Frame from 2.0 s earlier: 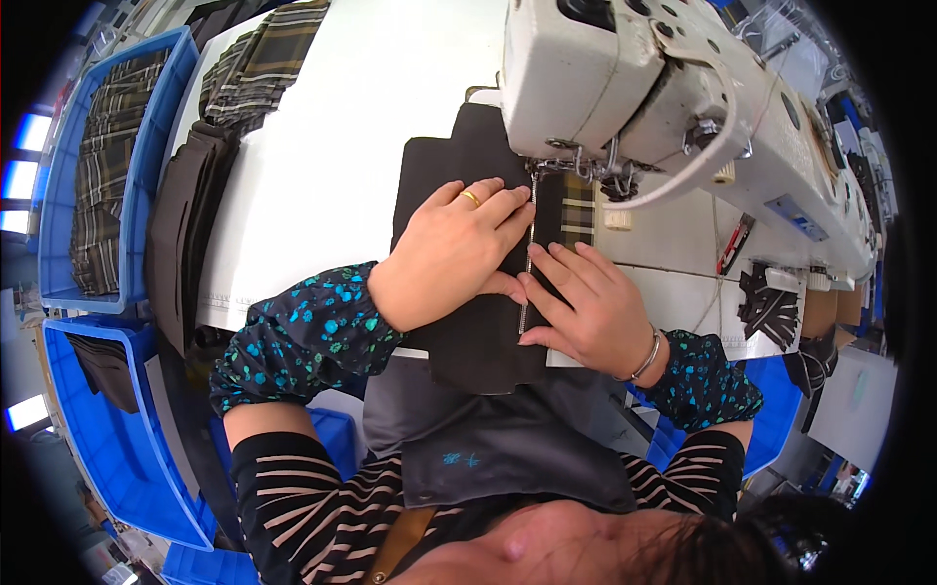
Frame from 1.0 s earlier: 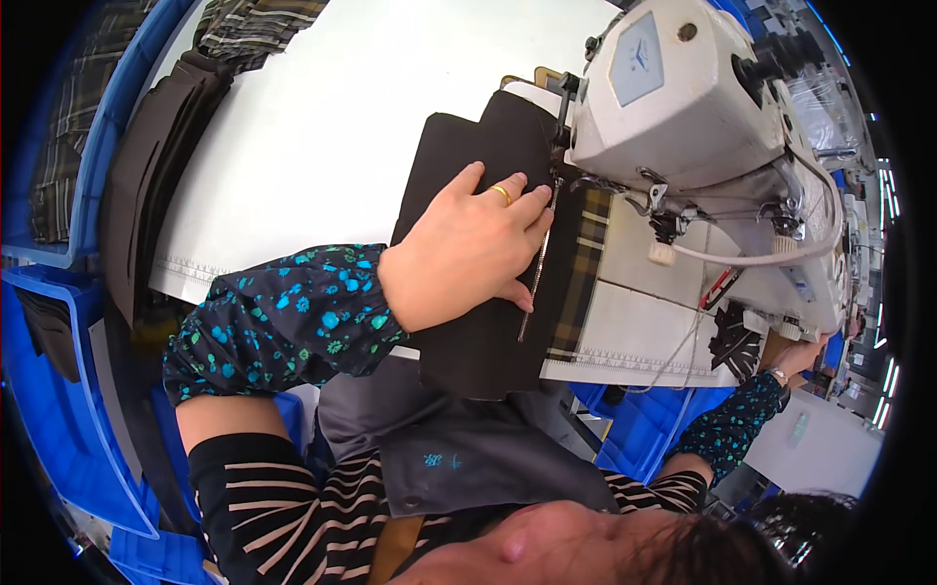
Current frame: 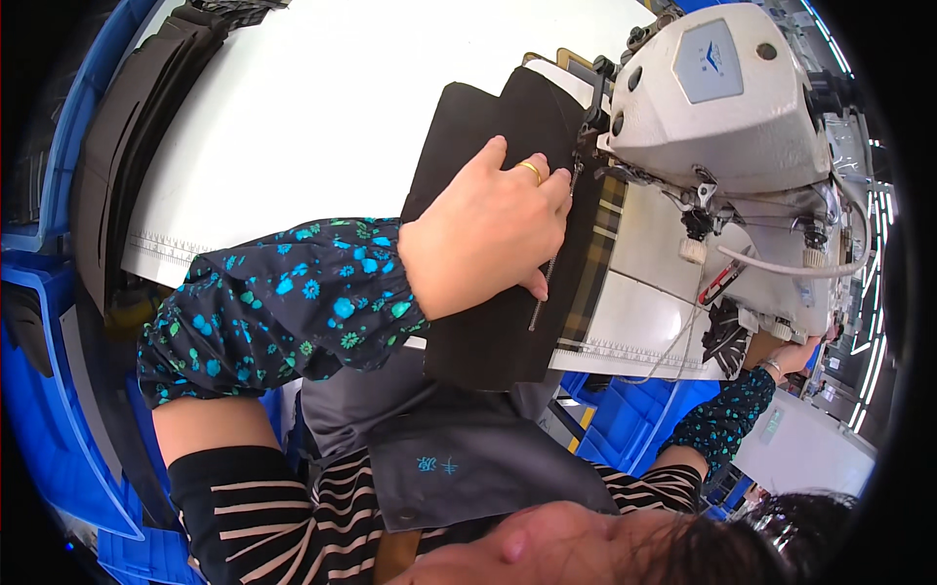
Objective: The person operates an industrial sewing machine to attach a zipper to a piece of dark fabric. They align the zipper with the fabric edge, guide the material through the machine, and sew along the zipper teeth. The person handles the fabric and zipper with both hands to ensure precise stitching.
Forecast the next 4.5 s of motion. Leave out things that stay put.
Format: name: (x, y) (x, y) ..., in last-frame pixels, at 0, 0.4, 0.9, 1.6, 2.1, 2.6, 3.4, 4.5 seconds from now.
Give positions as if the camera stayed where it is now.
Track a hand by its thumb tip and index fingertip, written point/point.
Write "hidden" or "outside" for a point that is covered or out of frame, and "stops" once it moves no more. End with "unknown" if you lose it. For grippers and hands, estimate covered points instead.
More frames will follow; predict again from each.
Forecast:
right hand: (819, 337)/(814, 322) (817, 334)/(814, 318) (817, 338)/(814, 320) (808, 332)/(810, 325) (781, 337)/(780, 319) (547, 234)/(567, 190) (665, 184)/(658, 170) (544, 253)/(570, 191)

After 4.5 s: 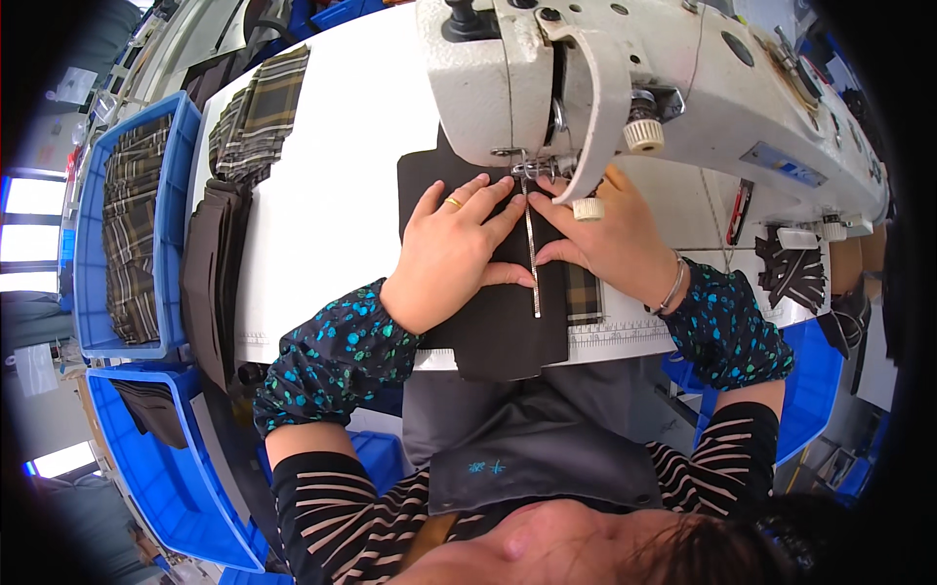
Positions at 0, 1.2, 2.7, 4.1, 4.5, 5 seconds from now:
dark fabric panel with zipper and plaid lining: (498, 246) (499, 205) (484, 178) (474, 169) (468, 165) (465, 161)
left hand: (522, 279)/(521, 196) (521, 272)/(512, 192) (513, 260)/(513, 215) (528, 247)/(518, 197) stops
right hand: (544, 264)/(538, 202) (547, 269)/(542, 205) (542, 264)/(538, 219) (551, 249)/(543, 204) (553, 239)/(552, 208) (581, 217)/(567, 190)

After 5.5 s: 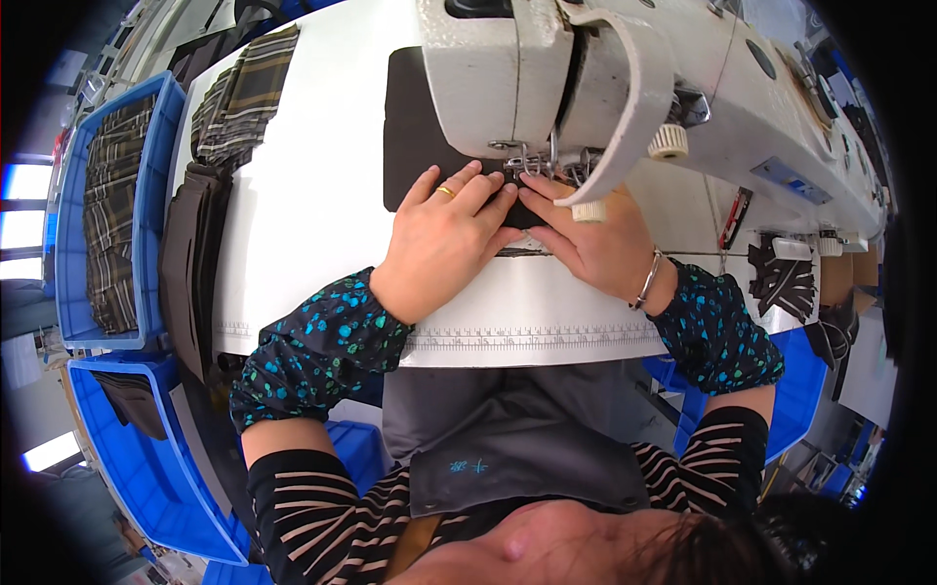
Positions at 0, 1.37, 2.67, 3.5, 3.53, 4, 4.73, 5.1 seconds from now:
dark fabric panel with zipper and plaid lining: (454, 154) (455, 143) (428, 158) (589, 183) (587, 183) (599, 181) (621, 174) (608, 184)
left hand: (516, 236)/(508, 190) (515, 225)/(511, 185) (508, 220)/(504, 186) (495, 237)/(498, 208) (492, 237)/(495, 209) (527, 210)/(545, 172) (528, 209)/(541, 180) (518, 218)/(538, 185)

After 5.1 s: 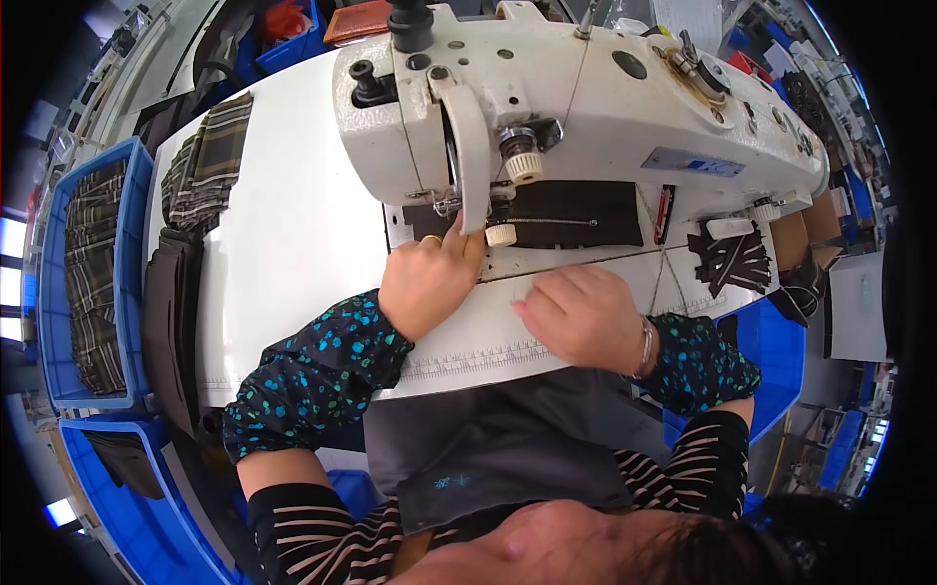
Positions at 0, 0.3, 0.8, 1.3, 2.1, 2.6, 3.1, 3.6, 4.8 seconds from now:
dark fabric panel with zipper and plaid lining: (539, 209) (522, 205) (498, 206) (492, 202) (492, 211) stops
left hand: (462, 254)/(475, 221) (413, 272)/(410, 256) (402, 206)/(422, 185) (405, 199)/(408, 189) (408, 188)/(405, 187) (441, 265)/(448, 231) (444, 258)/(450, 226) (452, 252)/(455, 224) (456, 251)/(465, 225)
right hand: (527, 299)/(524, 274) (509, 239)/(503, 223) (506, 235)/(524, 227) (506, 233)/(493, 218) (492, 248)/(488, 222) (485, 264)/(483, 228) (491, 265)/(481, 219) (845, 133)/(844, 131) (837, 197)/(829, 182)

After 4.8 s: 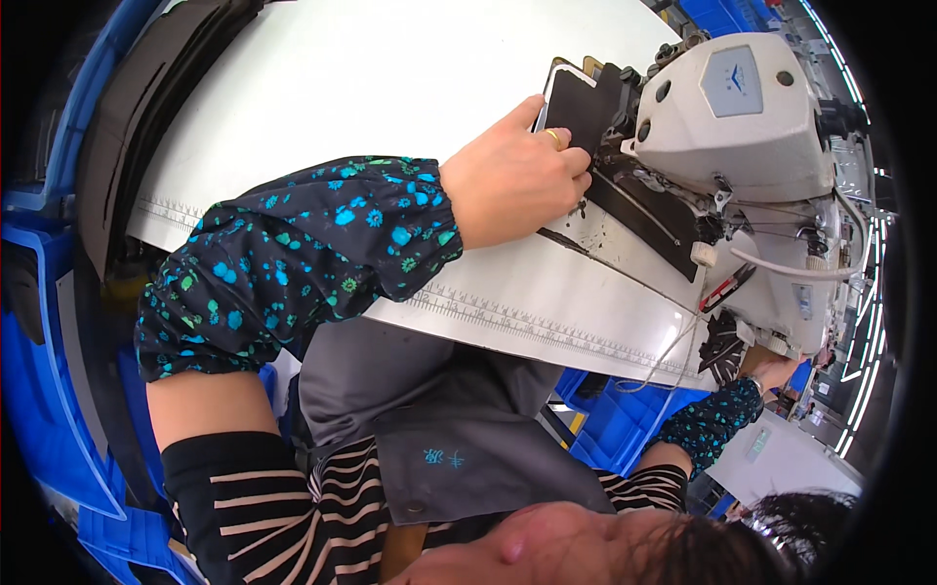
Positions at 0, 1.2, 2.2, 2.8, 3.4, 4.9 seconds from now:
dark fabric panel with zipper and plaid lining: (615, 190) (614, 180) (622, 185) (617, 179) (577, 264) (595, 250)
left hand: (552, 197)/(572, 177) (528, 185)/(549, 166) (540, 180)/(553, 164) (531, 182)/(554, 161) (519, 224)/(549, 175) (484, 291)/(507, 267)
right hand: (803, 354)/(803, 340) (586, 202)/(589, 183) (572, 205)/(591, 186) (584, 208)/(600, 193) (540, 256)/(574, 208) (539, 348)/(541, 307)

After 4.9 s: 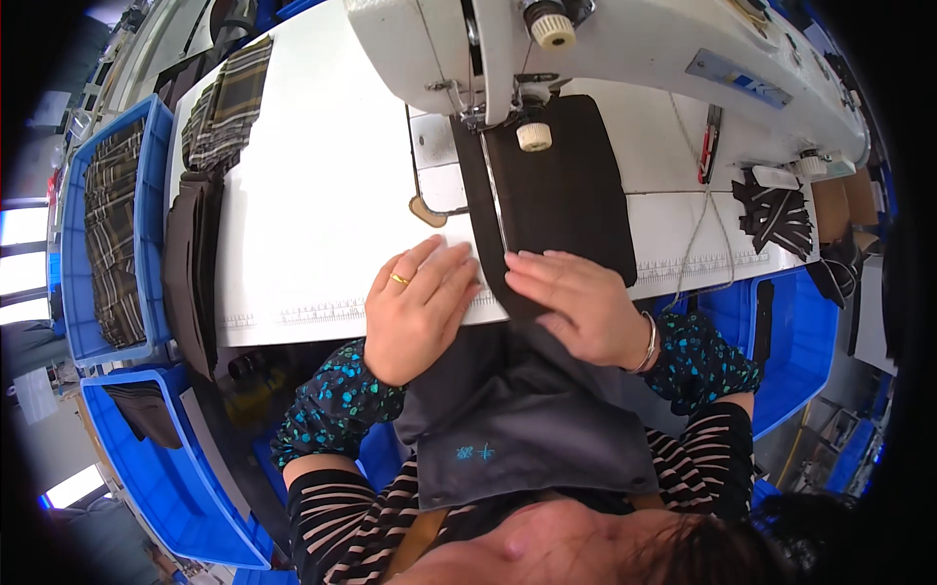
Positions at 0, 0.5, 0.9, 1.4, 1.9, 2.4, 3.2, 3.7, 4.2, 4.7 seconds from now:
dark fabric panel with zipper and plaid lining: (545, 202) (545, 204) (540, 207) (542, 200) (542, 180) (533, 169) (531, 154) (527, 134) stops
left hand: (468, 285)/(470, 258) (501, 307)/(497, 299) (492, 303)/(499, 261) (499, 303)/(498, 236) (485, 249)/(485, 184) (485, 239)/(481, 179) (485, 235)/(482, 186) (483, 195)/(477, 152) (489, 206)/(483, 165) (484, 191)/(479, 155)
right hand: (537, 314)/(512, 278) (540, 308)/(518, 273) (519, 350)/(510, 293) (529, 325)/(521, 270) (519, 271)/(505, 217) (521, 252)/(497, 170) (518, 253)/(508, 194) (514, 220)/(504, 162) (534, 159)/(522, 142) (513, 177)/(505, 156)

